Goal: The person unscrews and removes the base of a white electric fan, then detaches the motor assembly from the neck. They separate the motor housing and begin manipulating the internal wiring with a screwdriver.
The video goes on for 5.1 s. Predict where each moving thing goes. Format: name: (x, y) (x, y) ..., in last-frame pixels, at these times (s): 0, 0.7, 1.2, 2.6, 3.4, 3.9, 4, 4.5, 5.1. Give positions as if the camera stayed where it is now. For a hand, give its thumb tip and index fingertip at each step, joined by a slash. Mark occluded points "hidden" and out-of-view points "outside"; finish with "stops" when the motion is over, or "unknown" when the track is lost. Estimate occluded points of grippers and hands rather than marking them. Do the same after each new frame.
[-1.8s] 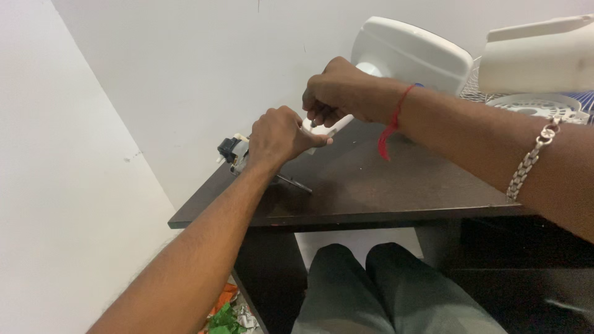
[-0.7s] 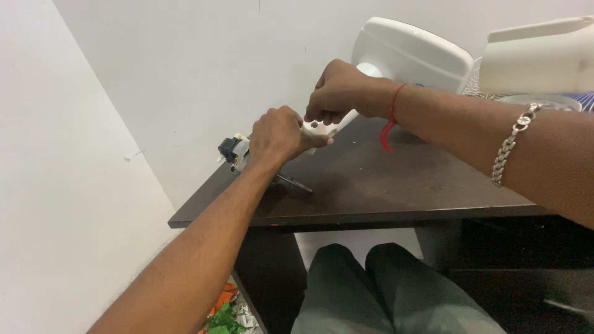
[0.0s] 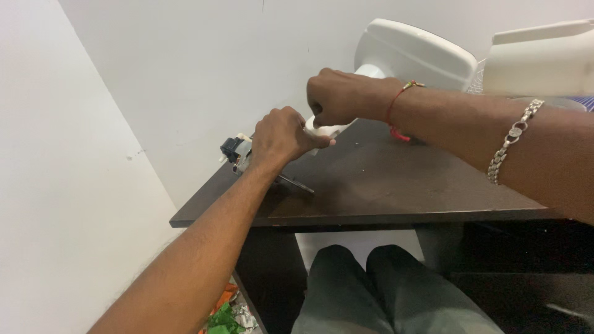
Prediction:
small dark metal screwdriver: hidden (321, 122) hidden (323, 115) (315, 103) stops
left hand: (332, 147)/(302, 146) (332, 146)/(301, 145) (325, 142)/(304, 139) (328, 142)/(303, 137) (333, 143)/(301, 133) (332, 143)/(302, 141) stops
right hand: (321, 121)/(326, 119) (329, 120)/(331, 129) (318, 127)/(335, 126) (307, 95)/(322, 114) (316, 111)/(311, 105) (318, 96)/(317, 87) (321, 96)/(320, 88) (312, 96)/(316, 94) (317, 98)/(314, 90)

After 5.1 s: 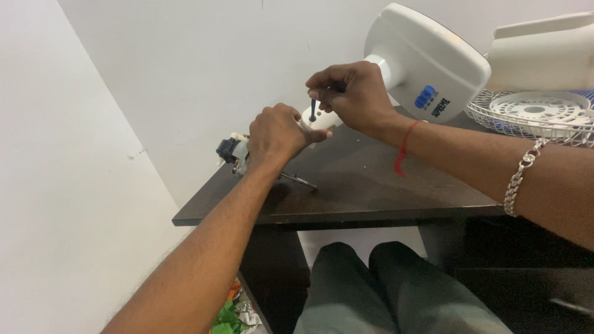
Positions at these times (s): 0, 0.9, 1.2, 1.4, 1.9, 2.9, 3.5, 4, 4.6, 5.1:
right hand: (314, 94)/(310, 86) (307, 102)/(303, 100) (307, 104)/(300, 83) (305, 101)/(306, 95) (312, 98)/(303, 99) (311, 91)/(300, 91) (313, 100)/(312, 82) (316, 95)/(306, 82) (315, 98)/(309, 90) (312, 100)/(304, 96)

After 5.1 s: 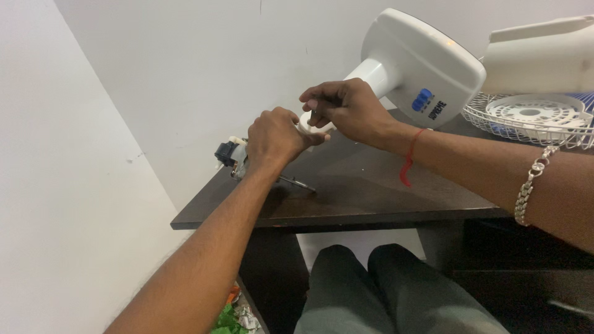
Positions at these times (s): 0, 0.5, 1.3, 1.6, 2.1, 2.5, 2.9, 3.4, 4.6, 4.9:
right hand: (313, 104)/(305, 100) (317, 113)/(308, 116) (333, 112)/(338, 119) (322, 118)/(332, 118) (325, 118)/(338, 119) (317, 138)/(327, 126) (324, 106)/(324, 120) (314, 114)/(321, 116) (311, 116)/(322, 121) (306, 121)/(326, 128)

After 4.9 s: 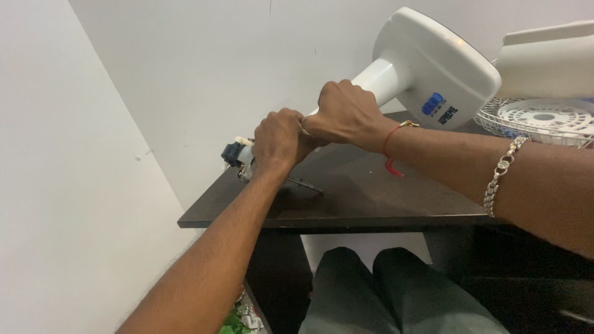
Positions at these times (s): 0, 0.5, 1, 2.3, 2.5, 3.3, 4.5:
left hand: (327, 141)/(303, 138) (311, 132)/(301, 133) (333, 139)/(306, 131) (334, 139)/(306, 130) (327, 130)/(305, 119) (330, 135)/(303, 122) (335, 141)/(305, 131)
right hand: (313, 119)/(333, 126) (317, 128)/(327, 121) (320, 115)/(321, 118) (318, 106)/(317, 93) (321, 107)/(318, 96) (325, 104)/(318, 90) (322, 108)/(317, 101)

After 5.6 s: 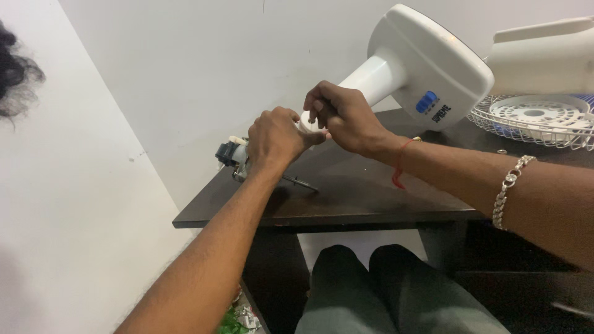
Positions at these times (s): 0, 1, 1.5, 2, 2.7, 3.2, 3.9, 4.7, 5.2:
small dark metal screwdriver: (316, 111) hidden hidden hidden (315, 115) (355, 110) (419, 162) hidden hidden
left hand: (327, 142)/(300, 132) (328, 145)/(298, 134) (322, 145)/(298, 131) (319, 142)/(300, 132) (322, 147)/(298, 132) (332, 149)/(301, 119) (326, 147)/(299, 125) stops
right hand: (320, 104)/(311, 109) (322, 114)/(307, 100) (321, 117)/(298, 98) (317, 121)/(302, 95) (323, 119)/(314, 115) (353, 102)/(354, 89) (401, 154)/(417, 150) (316, 111)/(316, 119) (316, 109)/(315, 119)

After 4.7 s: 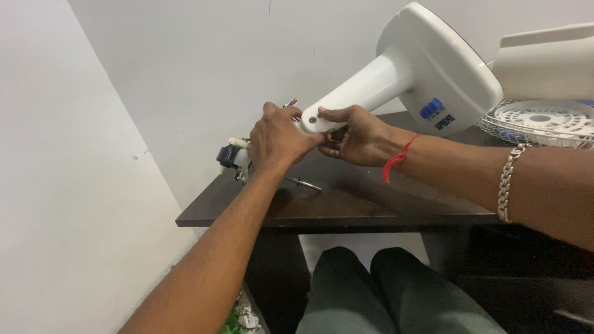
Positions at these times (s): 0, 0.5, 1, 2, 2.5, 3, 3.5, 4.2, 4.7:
left hand: (325, 143)/(300, 122) (332, 145)/(303, 124) (329, 146)/(304, 124) (333, 134)/(307, 112) (331, 125)/(320, 120) (325, 127)/(315, 124) (333, 128)/(316, 118) (342, 143)/(310, 116) (330, 144)/(308, 133)

